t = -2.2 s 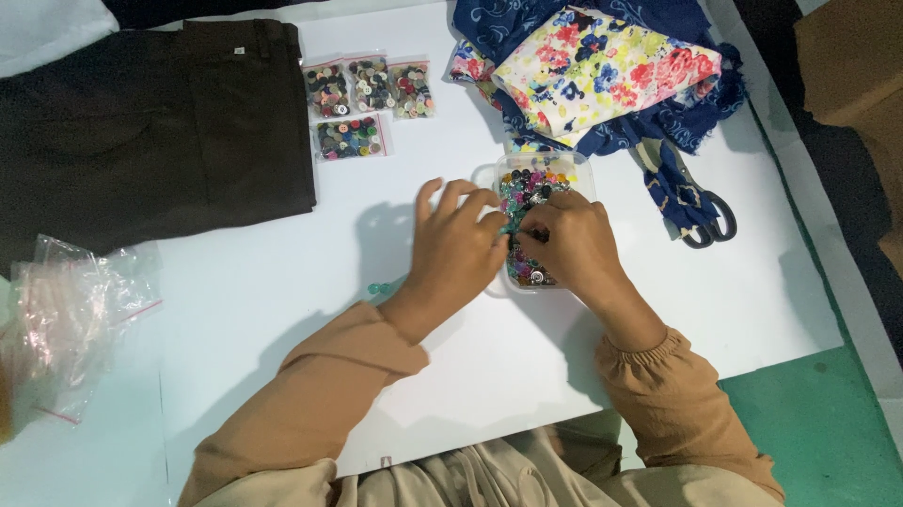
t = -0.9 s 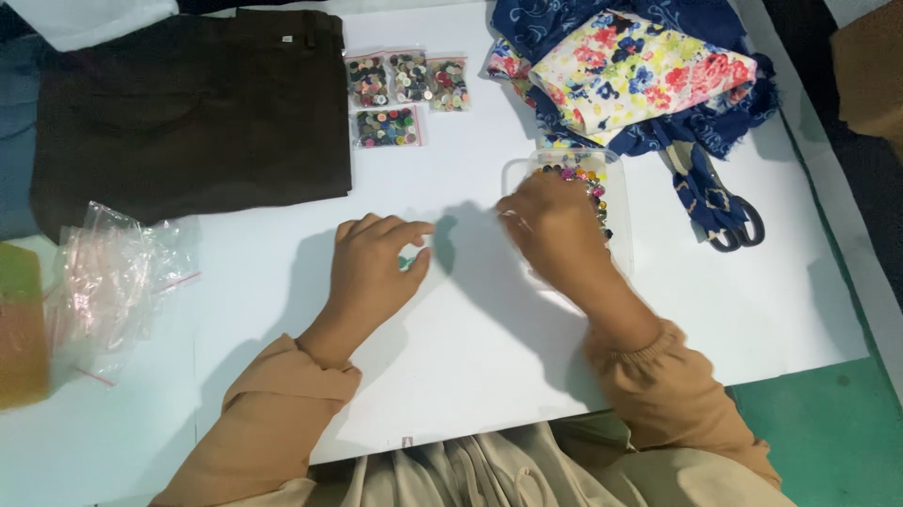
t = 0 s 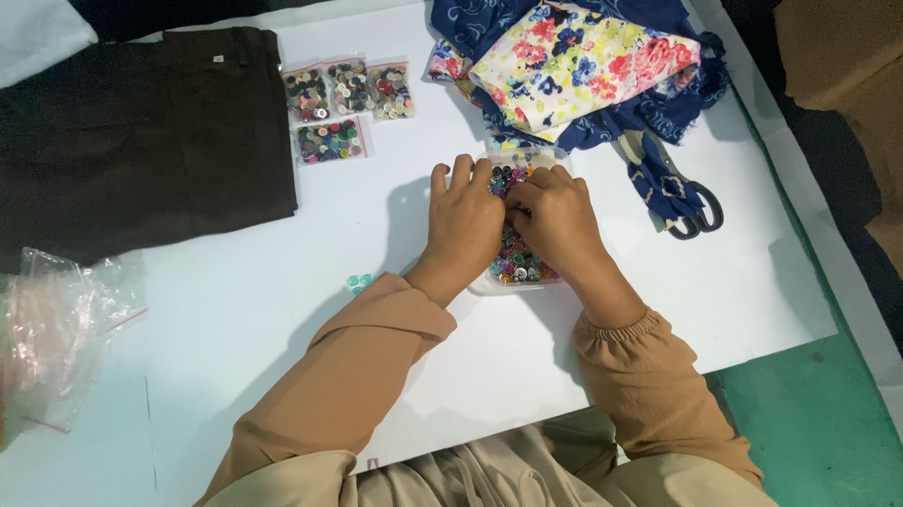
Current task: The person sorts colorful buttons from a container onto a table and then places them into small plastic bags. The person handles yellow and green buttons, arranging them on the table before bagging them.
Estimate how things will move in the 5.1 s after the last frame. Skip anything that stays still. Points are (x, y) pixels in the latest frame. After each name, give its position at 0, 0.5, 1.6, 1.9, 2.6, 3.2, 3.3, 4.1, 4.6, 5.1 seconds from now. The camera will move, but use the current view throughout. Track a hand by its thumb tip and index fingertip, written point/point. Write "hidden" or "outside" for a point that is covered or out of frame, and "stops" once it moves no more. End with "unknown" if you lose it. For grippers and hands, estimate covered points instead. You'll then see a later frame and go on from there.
left hand: (485, 217)/(487, 223) (486, 215)/(486, 215) (346, 319)/(339, 313) (349, 311)/(347, 307) (364, 305)/(364, 297) (520, 249)/(533, 243) (519, 247)/(532, 240) (519, 237)/(524, 235) (520, 240)/(526, 238) (478, 255)/(468, 246)
right hand: (518, 215)/(513, 201) (518, 212)/(511, 202) (384, 296)/(376, 295) (376, 300)/(373, 299) (462, 247)/(457, 247) (549, 266)/(548, 256) (546, 265)/(545, 254) (549, 263)/(545, 252) (543, 266)/(545, 248) (534, 246)/(538, 232)

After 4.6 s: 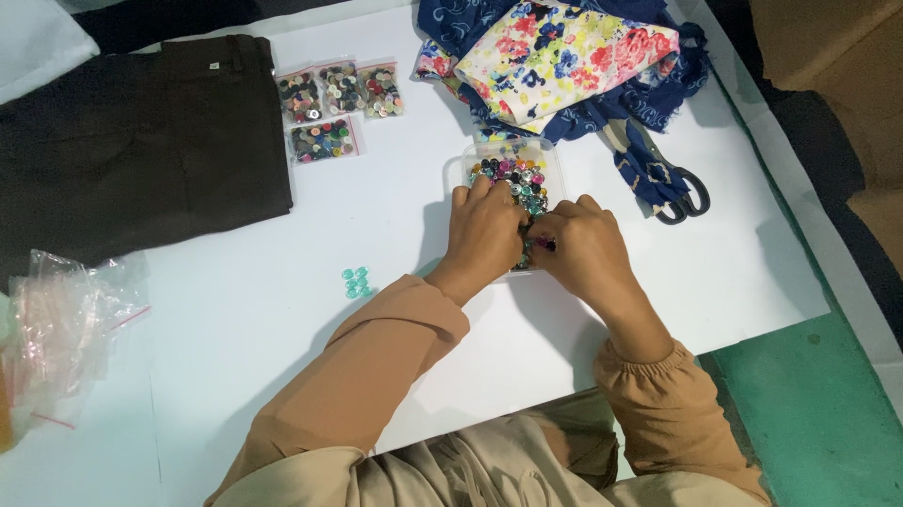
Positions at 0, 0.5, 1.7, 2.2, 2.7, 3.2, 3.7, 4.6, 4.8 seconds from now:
left hand: (512, 229)/(518, 227) (469, 242)/(459, 234) (356, 312)/(350, 299) (359, 309)/(355, 303) (357, 315)/(352, 311) (404, 344)/(404, 339) (498, 356)/(493, 302) (58, 458)/(27, 443) (59, 460)/(14, 443)
right hand: (535, 253)/(536, 235) (524, 233)/(528, 218) (377, 309)/(368, 300) (378, 310)/(370, 299) (371, 309)/(363, 302) (419, 337)/(417, 336) (519, 244)/(520, 248) (168, 397)/(147, 402) (105, 427)/(94, 424)

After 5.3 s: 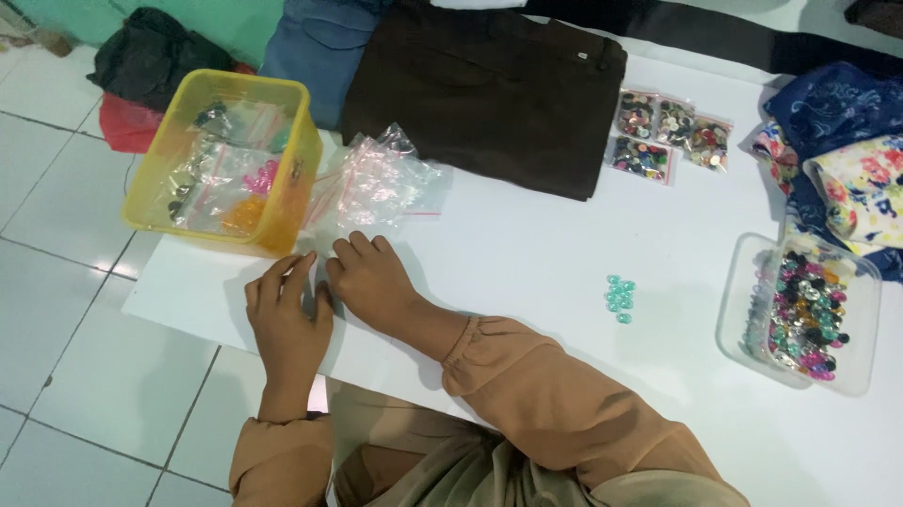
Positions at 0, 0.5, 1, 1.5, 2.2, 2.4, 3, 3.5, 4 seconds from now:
small clear zip bag: (319, 268) (477, 269) (644, 236) (629, 257) (638, 245) (622, 243) (614, 244) (623, 249) (617, 259)
left hand: (320, 288)/(312, 254) (462, 270)/(458, 268) (622, 231)/(625, 231) (608, 258)/(621, 254) (634, 259)/(639, 215) (634, 257)/(635, 217) (625, 261)/(625, 219) (633, 270)/(635, 221) (627, 275)/(641, 232)
right hand: (341, 271)/(345, 273) (497, 258)/(495, 256) (677, 234)/(678, 225) (634, 253)/(631, 246) (656, 253)/(655, 242) (642, 285)/(627, 271) (628, 288)/(617, 274) (652, 252)/(663, 242) (649, 259)/(658, 239)

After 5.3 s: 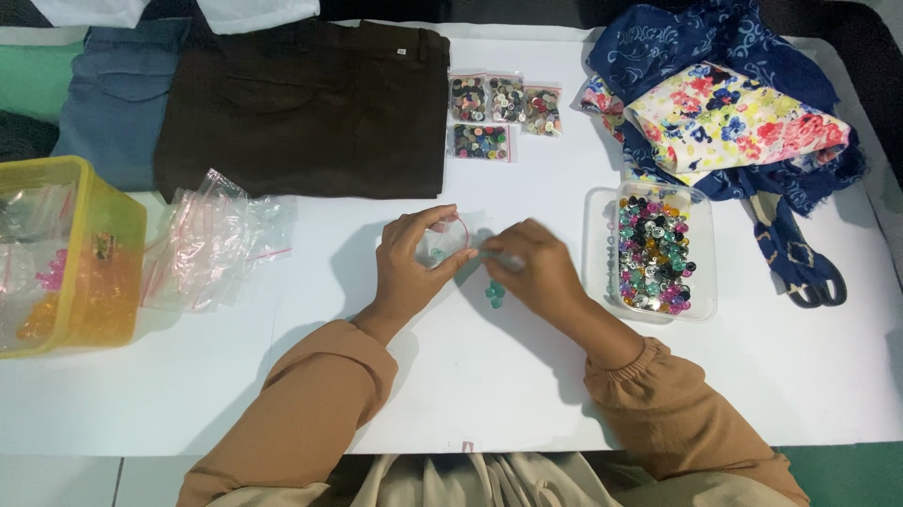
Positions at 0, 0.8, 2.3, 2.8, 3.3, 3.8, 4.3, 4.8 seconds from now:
small clear zip bag: (449, 239) (447, 238) (464, 257) (444, 238) (449, 235) (453, 239) (466, 254) (459, 251)
teal button: (495, 303) (495, 303) (495, 303) (496, 292) (497, 283) (494, 266) (491, 243) hidden
left hand: (473, 250)/(453, 208) (471, 247)/(452, 205) (484, 271)/(480, 225) (472, 245)/(446, 201) (477, 252)/(449, 202) (480, 254)/(450, 204) (492, 271)/(474, 219) (478, 257)/(467, 211)
right hand: (488, 259)/(486, 244) (491, 256)/(485, 247) (484, 256)/(484, 233) (489, 304)/(482, 280) (495, 296)/(487, 283) (497, 286)/(494, 274) (480, 249)/(486, 230) (479, 250)/(476, 246)

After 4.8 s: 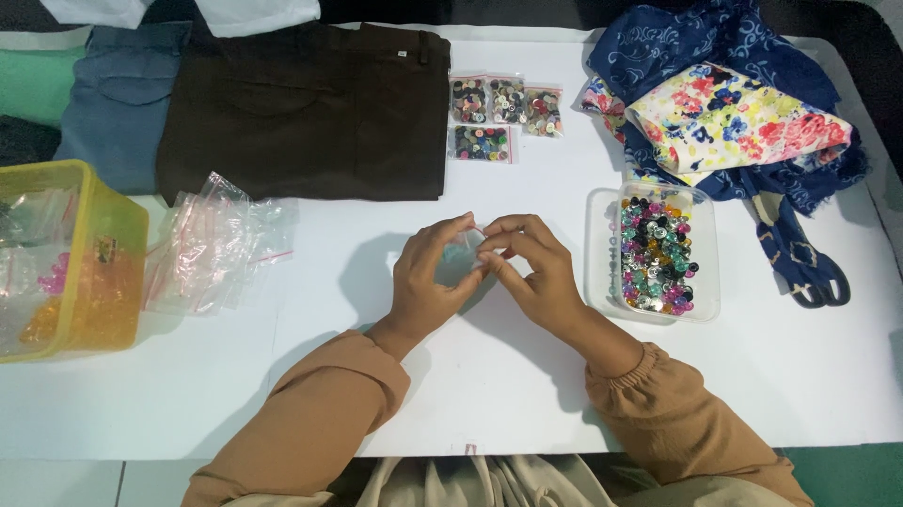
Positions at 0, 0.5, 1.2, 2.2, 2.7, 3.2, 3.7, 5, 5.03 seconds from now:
small clear zip bag: (461, 255) (473, 257) (457, 262) (105, 313) (13, 200) hidden hidden hidden hidden
left hand: (481, 260)/(470, 215) (492, 270)/(482, 253) (471, 265)/(463, 268) (85, 321)/(71, 322) outside (50, 239)/(46, 245) (109, 196)/(123, 180) (616, 248)/(622, 245) (615, 248)/(621, 246)
right hand: (482, 254)/(479, 250) (499, 242)/(494, 239) (474, 253)/(473, 252) (151, 320)/(152, 297) (45, 180)/(34, 177) (93, 222)/(104, 217) (222, 293)/(219, 274) (670, 255)/(669, 242) (669, 254)/(669, 242)

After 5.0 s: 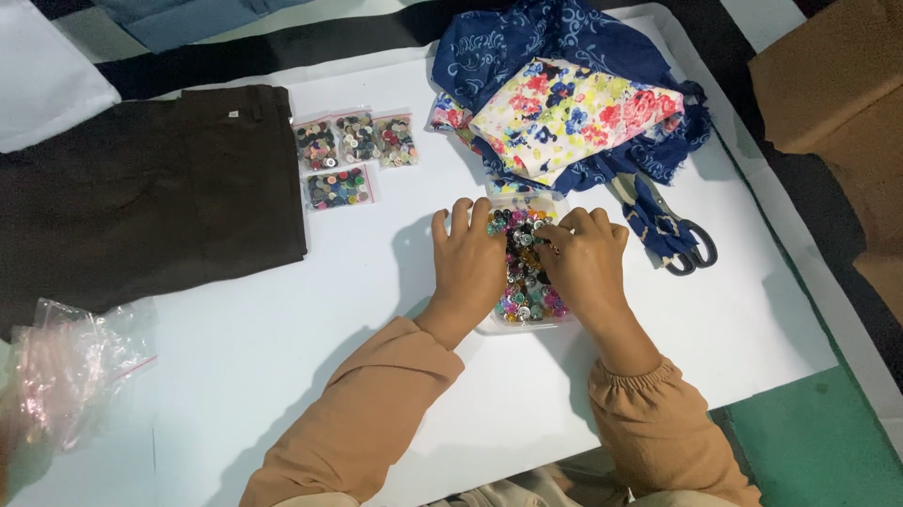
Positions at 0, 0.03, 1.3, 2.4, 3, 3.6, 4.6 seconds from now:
left hand: (494, 254)/(498, 251) (493, 254)/(497, 252) (383, 356)/(381, 352) (504, 309)/(507, 302) (511, 295)/(512, 296) (382, 352)/(374, 345) (459, 278)/(459, 271)
right hand: (546, 248)/(542, 236) (546, 248)/(543, 236) (399, 345)/(397, 333) (548, 298)/(540, 292) (542, 304)/(537, 296) (429, 343)/(422, 336) (504, 238)/(497, 231)

